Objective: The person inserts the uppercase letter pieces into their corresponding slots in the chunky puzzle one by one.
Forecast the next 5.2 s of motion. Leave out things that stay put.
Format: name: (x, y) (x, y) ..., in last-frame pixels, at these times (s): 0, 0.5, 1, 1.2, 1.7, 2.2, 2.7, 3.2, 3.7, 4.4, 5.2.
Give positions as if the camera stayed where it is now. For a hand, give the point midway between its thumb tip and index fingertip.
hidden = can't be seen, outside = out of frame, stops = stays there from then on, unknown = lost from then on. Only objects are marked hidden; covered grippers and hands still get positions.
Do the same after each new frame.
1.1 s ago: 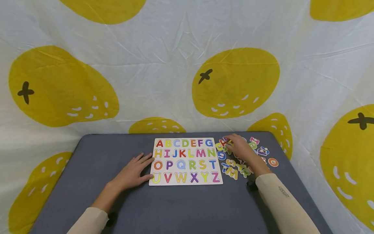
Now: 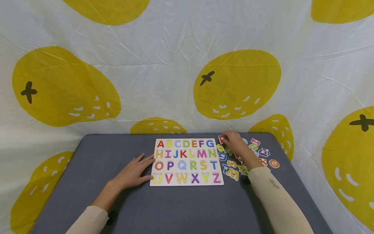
red letter A piece: (221, 139) (206, 140) (186, 142) (177, 143) (164, 145) (160, 144) stops
right hand: (225, 140) (209, 141) (189, 142) (181, 144) (167, 145) (163, 143) (163, 143) (171, 139) (198, 136) (224, 146) (225, 146)

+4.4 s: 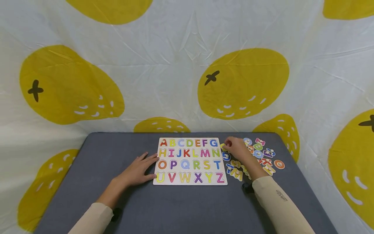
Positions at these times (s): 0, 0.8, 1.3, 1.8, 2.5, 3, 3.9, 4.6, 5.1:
yellow letter B piece: (224, 147) (223, 145) (209, 142) (189, 142) (172, 144) stops
right hand: (228, 146) (229, 146) (214, 142) (193, 141) (174, 143) (173, 143) (176, 140) (205, 140) (239, 136)

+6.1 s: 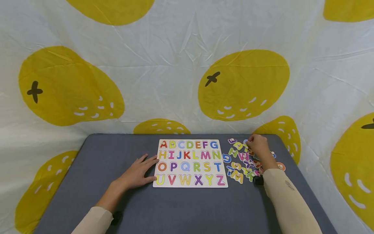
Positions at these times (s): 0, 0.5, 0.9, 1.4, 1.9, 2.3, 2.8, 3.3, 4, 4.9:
light blue letter C piece: (247, 142) (241, 138) (226, 138) (200, 140) (181, 144) stops
right hand: (253, 143) (246, 139) (231, 139) (203, 141) (187, 143) (183, 144) (184, 143) (201, 139) (247, 142) (264, 150)

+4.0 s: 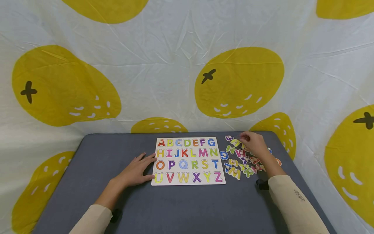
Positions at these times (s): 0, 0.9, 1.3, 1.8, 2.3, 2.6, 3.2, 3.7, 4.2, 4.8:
green letter D piece: hidden (255, 145) (254, 140) (235, 141) (211, 140) (196, 141) (187, 142) stops
right hand: (244, 139) (261, 146) (258, 143) (241, 142) (215, 139) (201, 141) (191, 142) (190, 143) (193, 142) (220, 141)

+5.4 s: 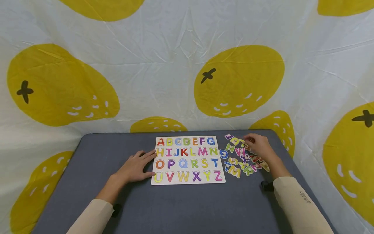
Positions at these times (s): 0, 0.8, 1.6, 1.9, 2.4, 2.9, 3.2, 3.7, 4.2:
orange letter E piece: (247, 146) (247, 146) (231, 145) (216, 143) (198, 142) stops
right hand: (248, 141) (252, 146) (233, 146) (222, 146) (204, 144) (198, 142) (198, 142) (199, 140) (218, 133)

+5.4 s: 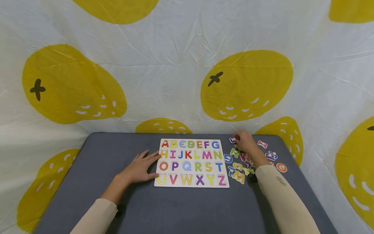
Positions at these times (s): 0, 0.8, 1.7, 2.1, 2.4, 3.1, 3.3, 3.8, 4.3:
purple letter F piece: (233, 140) (220, 143) (206, 144) stops
right hand: (238, 140) (225, 145) (211, 145) (211, 145) (220, 143) (240, 151) (238, 154) (231, 159) (231, 155)

